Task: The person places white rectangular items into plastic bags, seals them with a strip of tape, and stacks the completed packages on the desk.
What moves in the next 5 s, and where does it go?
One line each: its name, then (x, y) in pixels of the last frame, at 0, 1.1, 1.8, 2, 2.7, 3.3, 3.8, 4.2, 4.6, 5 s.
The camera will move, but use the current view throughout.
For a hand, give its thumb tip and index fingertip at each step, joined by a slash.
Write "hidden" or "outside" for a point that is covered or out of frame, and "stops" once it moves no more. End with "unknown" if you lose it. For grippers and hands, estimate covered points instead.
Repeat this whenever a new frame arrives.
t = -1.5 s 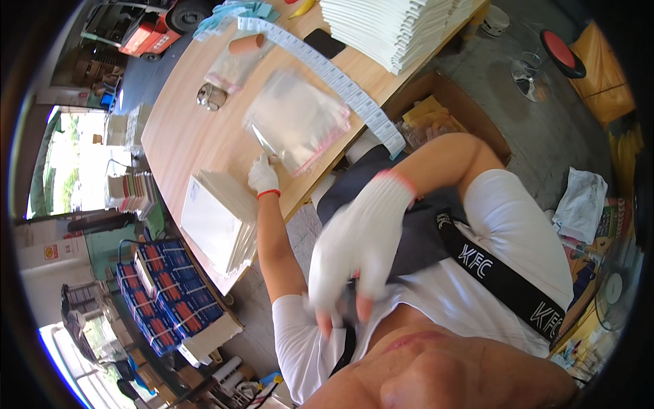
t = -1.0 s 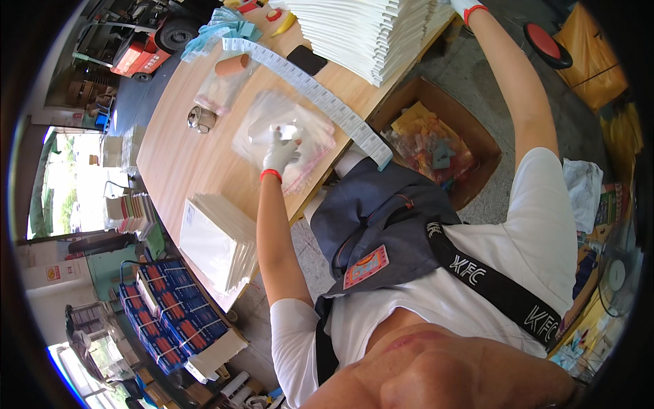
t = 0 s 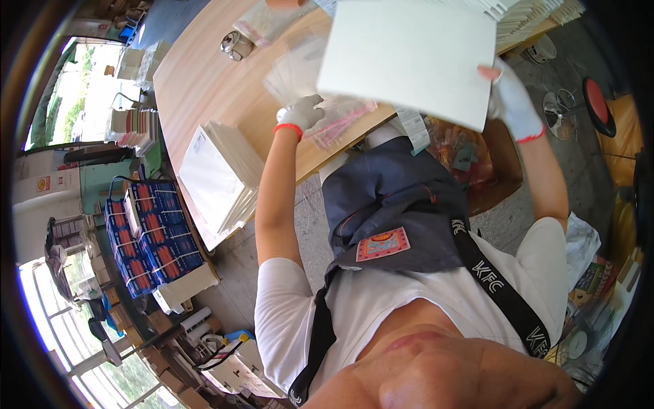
white booklet: (409, 59) (384, 140) (376, 136) (377, 136) (376, 113) (351, 121) (332, 108) (334, 112) stops
clear plastic bag: (312, 82) (323, 75) (322, 74) (323, 74) (314, 80) (335, 104) (332, 111) stops
left hand: (318, 110)/(314, 102) (321, 109)/(320, 97) (317, 103)/(317, 95) (318, 103)/(319, 96) (330, 127)/(312, 114) (367, 164)/(371, 159) (342, 169)/(347, 170) (335, 175)/(343, 175) (326, 181)/(325, 178) (341, 177)/(342, 171)
right hand: (481, 63)/(464, 53) (434, 133)/(420, 128) (426, 126)/(414, 124) (426, 130)/(415, 126) (421, 132)/(414, 127) (385, 150)/(380, 150) (353, 162)/(353, 159) (346, 176)/(346, 170) (489, 148)/(494, 143) (400, 138)/(384, 129)

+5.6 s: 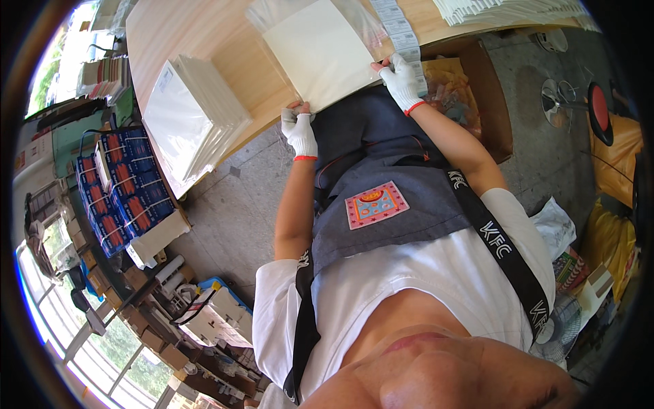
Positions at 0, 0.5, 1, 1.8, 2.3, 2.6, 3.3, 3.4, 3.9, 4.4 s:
white booklet: (321, 54) (322, 55) (322, 55) (322, 57) (276, 60) (167, 121) (178, 119) stops
clear plastic bag: (321, 54) (322, 55) (322, 55) (322, 57) (276, 60) (167, 121) (178, 119) stops
clear plastic bag: hidden hidden hidden hidden hidden (269, 45) (269, 45) (269, 45) (269, 45) (313, 24)
long strip of labels: (399, 33) (406, 39) (403, 25) (377, 3) stops
small white label: hidden hidden (422, 91) (322, 20) (271, 13) (156, 77) (164, 81) stops
left hand: (304, 105)/(302, 104) (354, 112)/(363, 109) (410, 89)/(412, 90) (310, 112)/(313, 110) (261, 123)/(258, 110) (169, 179)/(163, 169) (274, 334)/(277, 319) (287, 344)/(312, 329) (337, 202)/(367, 124) (309, 50)/(308, 40)
right hand: (374, 66)/(384, 68) (424, 78)/(430, 63) (431, 98)/(438, 89) (323, 8)/outside (346, 71)/(343, 77) (211, 115)/(229, 115) unknown

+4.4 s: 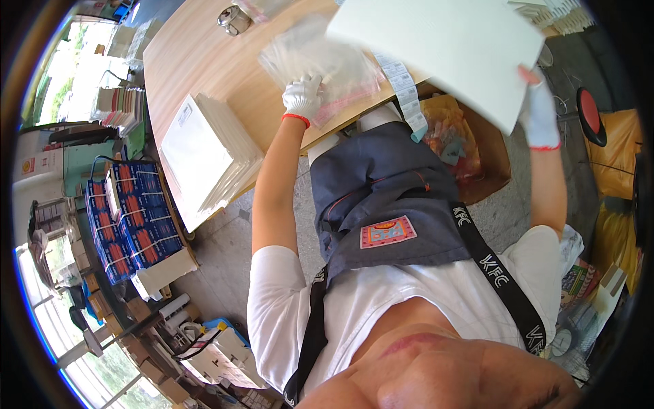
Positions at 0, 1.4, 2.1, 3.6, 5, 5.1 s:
white booklet: (445, 46) (374, 130) (379, 105) (333, 89) (331, 98) (333, 97)
clear plastic bag: (320, 70) (321, 59) (314, 63) (334, 92) (331, 98) (333, 97)
left hand: (316, 93)/(315, 85) (315, 92)/(318, 82) (315, 121)/(320, 104) (330, 152)/(336, 154) (316, 156)/(313, 151) (330, 157)/(331, 152)
right hand: (519, 66)/(505, 52) (429, 124)/(414, 114) (422, 121)/(415, 116) (343, 153)/(343, 147) (403, 91)/(406, 89) (419, 91)/(425, 83)

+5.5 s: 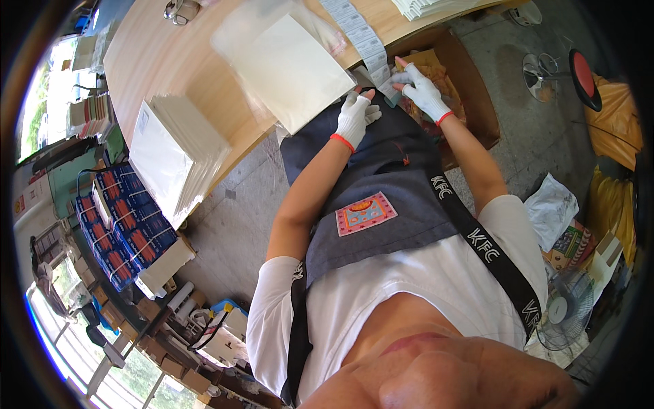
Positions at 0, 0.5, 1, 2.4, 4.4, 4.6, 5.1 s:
white booklet: (291, 74) (291, 74) (291, 74) (150, 160) (161, 161) stops
white booklet: hidden hidden hidden hidden (382, 15) (377, 82) (357, 116)
clear plastic bag: (291, 74) (291, 74) (291, 74) (150, 160) (161, 161) stops
clear plastic bag: hidden hidden hidden (259, 56) (261, 47) (270, 37) (278, 42)
long strip of labels: (361, 34) (364, 31) (322, 18) stops
small white label: hidden (392, 83) (345, 47) (128, 116) (142, 123) stops
left hand: (362, 96)/(358, 89) (375, 78)/(381, 81) (370, 99)/(376, 94) (164, 212)/(160, 206) (295, 96)/(286, 78) (291, 94)/(285, 78) (277, 102)/(277, 90)
right hand: (398, 89)/(397, 60) (401, 87)/(398, 71) (357, 42)/(353, 37) (192, 141)/(204, 139) (480, 13)/outside (450, 71)/(426, 53) (414, 96)/(395, 84)

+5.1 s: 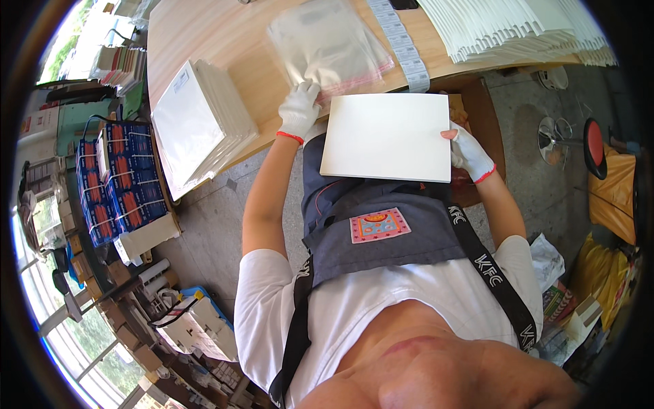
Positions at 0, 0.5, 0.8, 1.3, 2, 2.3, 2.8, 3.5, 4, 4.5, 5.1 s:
white booklet: (387, 137) (381, 102) (375, 103) (361, 79) (346, 71) (348, 69) (349, 75) (348, 73) (346, 73) (345, 81) (348, 81)
clear plastic bag: (329, 49) (322, 45) (326, 51) (348, 64) (346, 73) (348, 72) (348, 78) (348, 75) (345, 75) (345, 81) (348, 81)
long strip of labels: (400, 43) (400, 43) (400, 43) (400, 43) (400, 43) (400, 43) (400, 43) (400, 43) (400, 43) (400, 43) (413, 65)
left hand: (314, 104)/(317, 92) (308, 96)/(313, 85) (327, 107)/(312, 97) (365, 138)/(368, 132) (334, 134)/(342, 137) (331, 136)/(339, 135) (321, 138)/(321, 130) (341, 140)/(337, 141) (334, 142)/(335, 138) (319, 125)/(316, 124) (385, 141)/(386, 134)
right hand: (443, 131)/(427, 117) (430, 122)/(424, 113) (424, 131)/(414, 120) (389, 119)/(384, 115) (358, 119)/(353, 110) (342, 139)/(347, 132) (467, 140)/(467, 142) (447, 150)/(447, 140) (396, 113)/(393, 109) (392, 96)/(396, 104) (427, 102)/(429, 99)

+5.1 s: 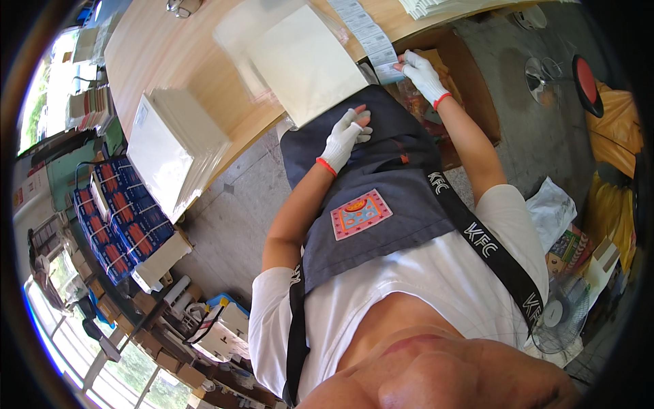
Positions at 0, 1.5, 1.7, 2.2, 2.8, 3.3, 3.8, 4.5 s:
white booklet: (307, 65) (304, 63) (296, 64) (157, 157) (158, 150) stops
white booklet: hidden hidden hidden hidden hidden hidden outside (351, 68)
clear plastic bag: (307, 65) (304, 63) (296, 64) (157, 157) (158, 150) stops
long strip of labels: (366, 33) (339, 6) stops
small white label: hidden (291, 26) (284, 24) (137, 116) (141, 112) stops
left hand: (359, 117)/(361, 109) (289, 116)/(292, 112) (272, 115)/(273, 104) (163, 207)/(157, 198) (252, 180)/(245, 172) (274, 113)/(272, 101) (271, 83)/(267, 75) (260, 82)/(260, 72)
right hand: (396, 66)/(398, 62) (334, 18)/(345, 18) (356, 66)/(360, 71) (183, 143)/(200, 139) outside unknown

